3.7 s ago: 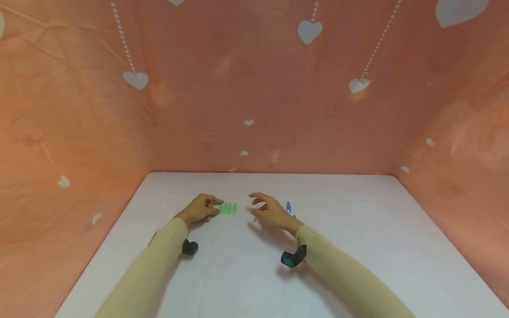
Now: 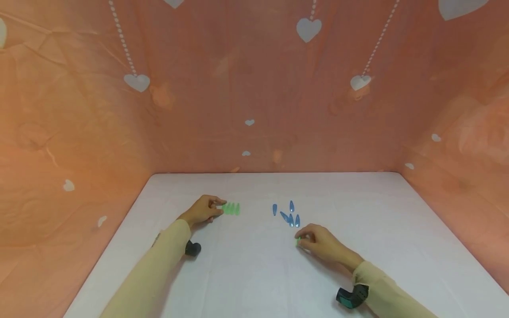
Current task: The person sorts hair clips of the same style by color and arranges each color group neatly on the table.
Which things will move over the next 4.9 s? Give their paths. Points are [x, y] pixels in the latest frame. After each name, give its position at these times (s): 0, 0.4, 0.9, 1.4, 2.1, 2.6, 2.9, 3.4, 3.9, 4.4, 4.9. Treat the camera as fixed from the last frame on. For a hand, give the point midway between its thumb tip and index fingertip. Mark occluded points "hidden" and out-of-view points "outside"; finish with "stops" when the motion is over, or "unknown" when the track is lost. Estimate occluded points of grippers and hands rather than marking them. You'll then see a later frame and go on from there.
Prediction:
green hair clip: [298, 241] [299, 241] [295, 239] [289, 231] [280, 227] [274, 227] [268, 222] [259, 212] [252, 208] [242, 209] [242, 209]
right hand: [294, 241] [294, 242] [290, 241] [286, 232] [275, 227] [270, 226] [263, 221] [255, 210] [248, 206] [239, 209] [238, 208]

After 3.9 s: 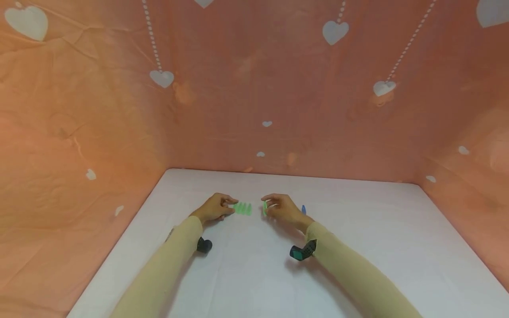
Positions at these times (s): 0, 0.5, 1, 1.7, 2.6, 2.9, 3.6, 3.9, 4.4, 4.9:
green hair clip: [265, 208] [255, 209] stops
left hand: [233, 207] [233, 207] [233, 207] [234, 208] [234, 208] [234, 208] [234, 207] [234, 207] [234, 200] [254, 202]
right hand: [261, 206] [251, 208] [251, 208] [253, 211] [253, 210] [253, 210] [254, 207] [260, 205] [276, 200] [295, 204]

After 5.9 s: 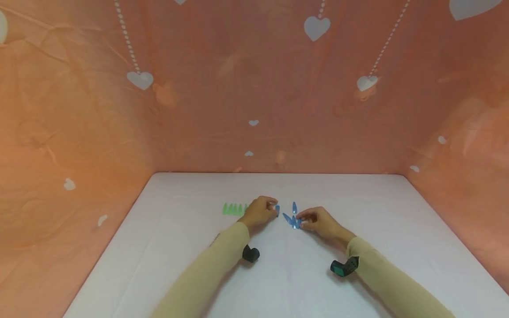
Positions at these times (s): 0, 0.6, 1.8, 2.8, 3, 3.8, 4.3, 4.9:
blue hair clip: [278, 210] [279, 210] [270, 218] [226, 221] stops
left hand: [275, 208] [278, 211] [269, 219] [224, 224] stops

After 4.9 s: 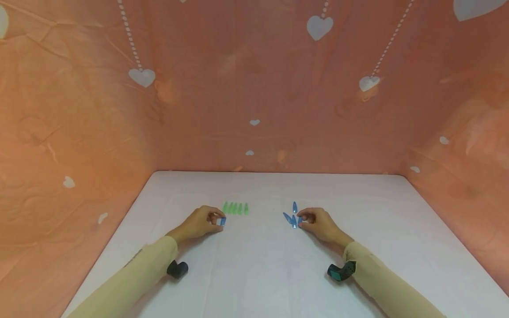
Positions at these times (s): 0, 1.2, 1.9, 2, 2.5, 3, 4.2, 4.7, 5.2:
blue hair clip: [300, 220] [301, 220] [302, 219] [302, 218] [301, 214] [287, 215] [257, 222] [250, 222] [238, 221]
right hand: [295, 221] [297, 221] [297, 220] [298, 219] [297, 212] [285, 214] [254, 223] [247, 222] [235, 220]

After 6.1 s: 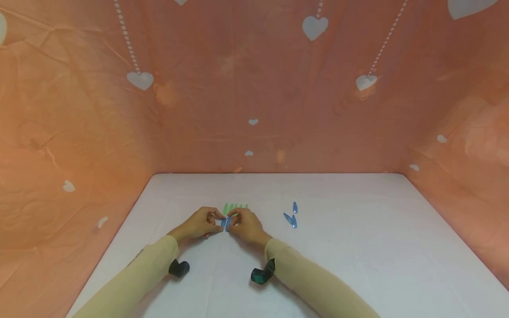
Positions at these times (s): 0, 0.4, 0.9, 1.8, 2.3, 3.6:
right hand: [225, 223] [224, 224] [225, 224] [224, 223] [225, 222] [294, 197]

